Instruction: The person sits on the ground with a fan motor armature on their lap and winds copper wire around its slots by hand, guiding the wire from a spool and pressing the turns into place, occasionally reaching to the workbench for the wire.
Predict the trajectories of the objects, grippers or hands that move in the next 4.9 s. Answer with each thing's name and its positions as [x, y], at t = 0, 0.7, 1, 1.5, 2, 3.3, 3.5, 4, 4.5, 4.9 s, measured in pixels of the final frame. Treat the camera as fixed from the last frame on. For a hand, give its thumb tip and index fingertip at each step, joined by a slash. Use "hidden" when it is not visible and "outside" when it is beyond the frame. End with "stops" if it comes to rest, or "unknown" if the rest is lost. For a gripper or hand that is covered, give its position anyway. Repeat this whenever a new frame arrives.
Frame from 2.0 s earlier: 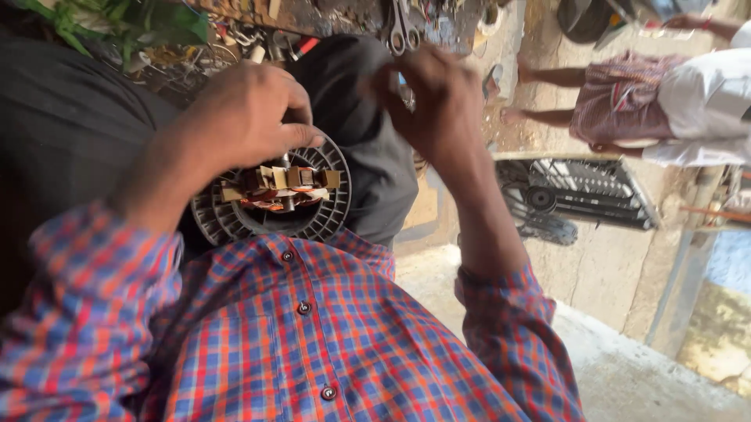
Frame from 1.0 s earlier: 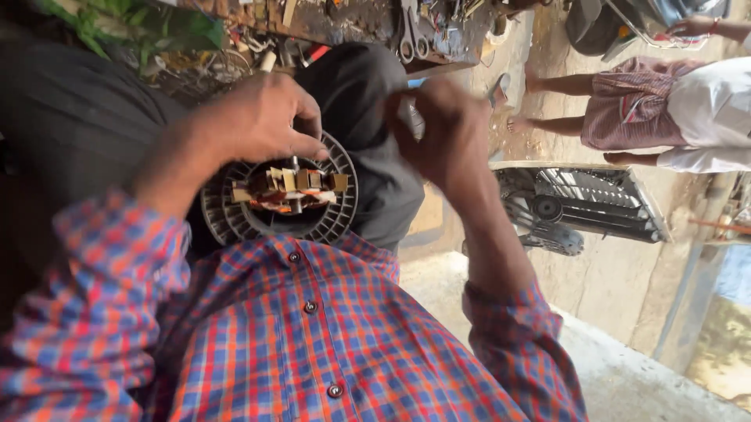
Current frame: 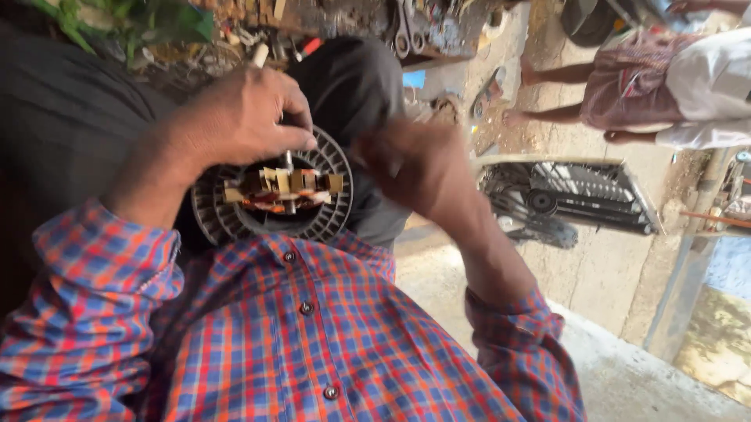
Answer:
fan motor armature with shaft: [287, 188] [305, 186] [287, 186] [294, 187] [287, 187] [286, 187] [293, 189] [306, 195] [266, 195] [273, 197]
thin copper wire: hidden [312, 126] [315, 144] [320, 174] [324, 205] [304, 149] [300, 140] [342, 140] [411, 99] [305, 152]
left hand: [316, 140]/[304, 126] [289, 179]/[279, 181] [315, 146]/[303, 131] [292, 214]/[284, 215] [309, 154]/[303, 141] [302, 235]/[306, 216] [282, 211]/[275, 207] [288, 201]/[289, 192] [240, 200]/[239, 190] [252, 204]/[249, 193]
right hand: [353, 152]/[351, 138] [316, 79]/[322, 72] [348, 173]/[342, 165] [303, 131]/[302, 123] [334, 223]/[326, 210] [325, 235]/[315, 219] [302, 114]/[301, 104] [406, 71]/[405, 79] [456, 34]/[456, 30] [291, 138]/[265, 110]

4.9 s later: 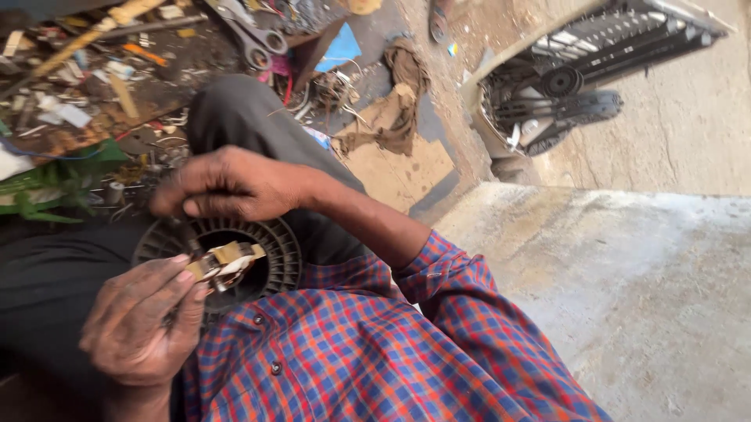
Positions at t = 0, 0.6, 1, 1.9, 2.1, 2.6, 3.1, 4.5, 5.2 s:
fan motor armature with shaft: [218, 264] [231, 247] [230, 246] [195, 262] [211, 252] [207, 255] [204, 259] [223, 249] [227, 245]
thin copper wire: [188, 225] [193, 232] [218, 229] [226, 272] [198, 206] [259, 265] [213, 194] [259, 270] [260, 245]
left hand: [203, 281]/[190, 275] [227, 267]/[214, 255] [231, 266]/[219, 253] [235, 280]/[230, 272] [221, 281]/[209, 285] [186, 223]/[176, 212] [183, 259]/[167, 267] [211, 272]/[201, 255] [219, 200]/[214, 190]
right hand: [159, 224]/[120, 216] [191, 226]/[168, 233] [208, 217]/[208, 228] [261, 290]/[224, 284] [186, 204]/[172, 197] [298, 305]/[274, 297] [189, 157]/[191, 140] [312, 302]/[291, 296] [281, 252]/[262, 250]

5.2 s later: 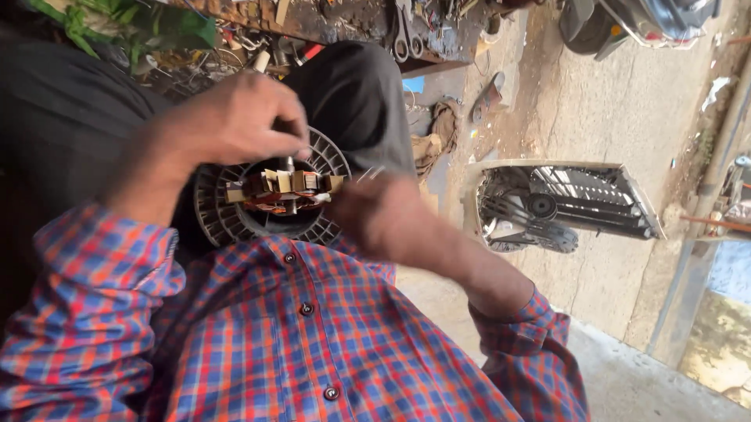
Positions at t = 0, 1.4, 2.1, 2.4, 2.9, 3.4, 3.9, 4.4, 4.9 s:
fan motor armature with shaft: [289, 188] [297, 184] [286, 186] [301, 186] [309, 191] [308, 188] [310, 190] [293, 189] [286, 190]
thin copper wire: [326, 204] [301, 139] [311, 213] [309, 132] [312, 222] [310, 135] [312, 224] [306, 145] [314, 217]
left hand: [312, 147]/[306, 135] [286, 209]/[279, 209] [300, 239]/[315, 218] [273, 170]/[262, 168] [287, 186]/[286, 175] [286, 173]/[276, 178] [298, 172]/[296, 165] [285, 213]/[277, 212] [303, 148]/[298, 138]
right hand: [340, 220]/[326, 209] [297, 105]/[303, 95] [336, 242]/[319, 223] [318, 81]/[324, 74] [334, 276]/[315, 259] [323, 90]/[335, 79] [332, 282]/[318, 267] [319, 115]/[323, 113] [340, 257]/[319, 236]

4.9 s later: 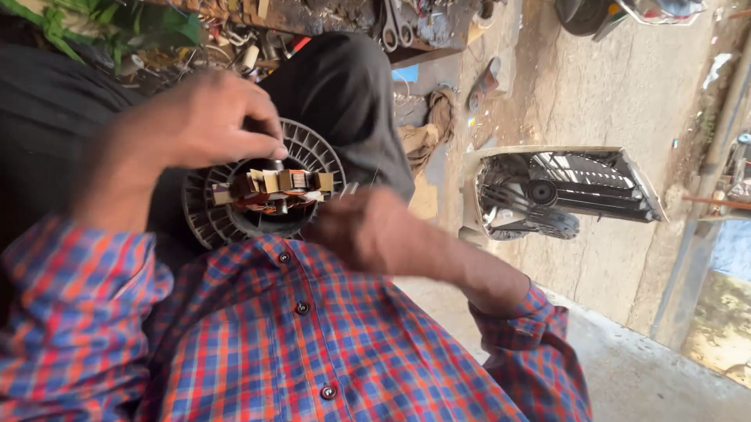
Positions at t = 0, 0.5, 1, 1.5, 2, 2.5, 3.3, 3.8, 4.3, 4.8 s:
fan motor armature with shaft: [278, 186] [287, 182] [280, 188] [293, 182] [287, 185] [280, 186] [278, 188] [281, 188] [291, 183] [286, 179]
thin copper wire: [307, 213] [295, 133] [310, 222] [301, 125] [309, 218] [319, 205] [309, 208] [277, 154] [347, 112] [394, 93]
left hand: [293, 143]/[287, 133] [277, 200]/[269, 201] [284, 141]/[270, 129] [273, 171]/[261, 170] [273, 139]/[272, 136] [298, 227]/[298, 216] [280, 150]/[285, 142] [273, 215]/[266, 209] [276, 187]/[273, 171] [271, 175]/[273, 161]
right hand: [337, 252]/[314, 232] [304, 88]/[300, 80] [327, 265]/[320, 255] [315, 79]/[318, 74] [327, 290]/[318, 271] [342, 204]/[334, 193] [326, 241]/[314, 226] [282, 141]/[271, 129] [384, 53]/[387, 46] [449, 25]/outside

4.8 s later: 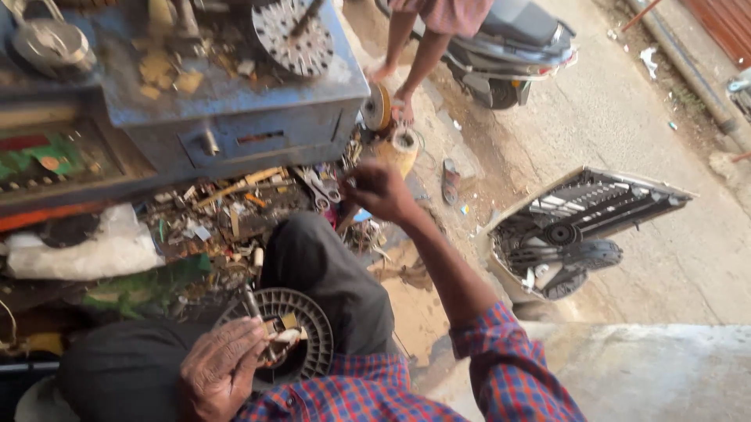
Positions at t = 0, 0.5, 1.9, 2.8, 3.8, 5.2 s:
thin copper wire: [317, 240] [278, 319] [297, 357] [297, 356] [276, 345] [293, 287]
left hand: [263, 337]/[259, 326] [269, 357]/[262, 336] [251, 302]/[249, 296] [254, 306]/[245, 306] [293, 383]/[283, 373] [284, 300]/[273, 292]
right hand: [327, 187]/[320, 175] [279, 312]/[270, 313] [326, 389]/[308, 383] [324, 397]/[307, 391] [298, 366]/[282, 358] [307, 257]/[304, 258]

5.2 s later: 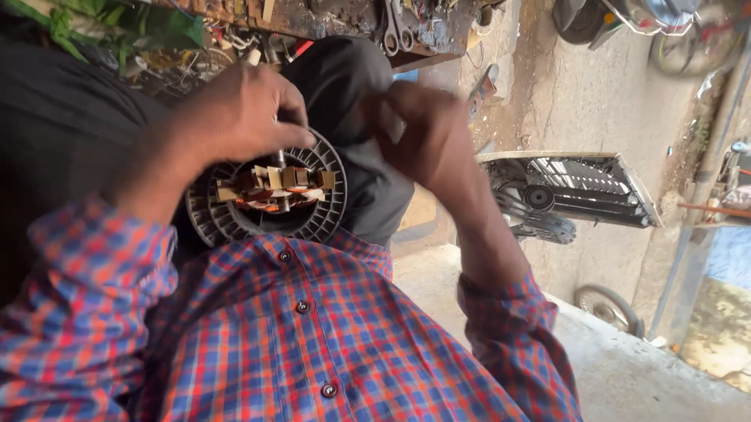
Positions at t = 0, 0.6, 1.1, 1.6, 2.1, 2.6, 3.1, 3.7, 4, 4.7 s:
fan motor armature with shaft: [279, 185] [289, 183] [280, 188] [302, 184] [305, 187] [291, 186] [281, 184] [281, 184] [304, 183] [280, 187]
thin copper wire: [334, 138] [292, 139] [311, 218] [307, 124] [308, 218] [343, 97] [310, 211] [333, 156] [310, 218] [312, 208]
left hand: [310, 144]/[299, 127] [285, 209]/[277, 208] [288, 139]/[278, 129] [279, 177]/[265, 173] [277, 191]/[282, 172] [313, 144]/[288, 136] [295, 249]/[302, 227] [314, 132]/[299, 119] [285, 198]/[276, 171] [302, 162]/[297, 146]
right hand: [366, 111]/[366, 111] [288, 97]/[292, 86] [322, 271]/[301, 255] [315, 77]/[316, 69] [320, 273]/[301, 250] [359, 56]/[375, 58] [329, 269]/[310, 253] [338, 124]/[352, 118] [333, 266]/[313, 245] [328, 246]/[320, 237]

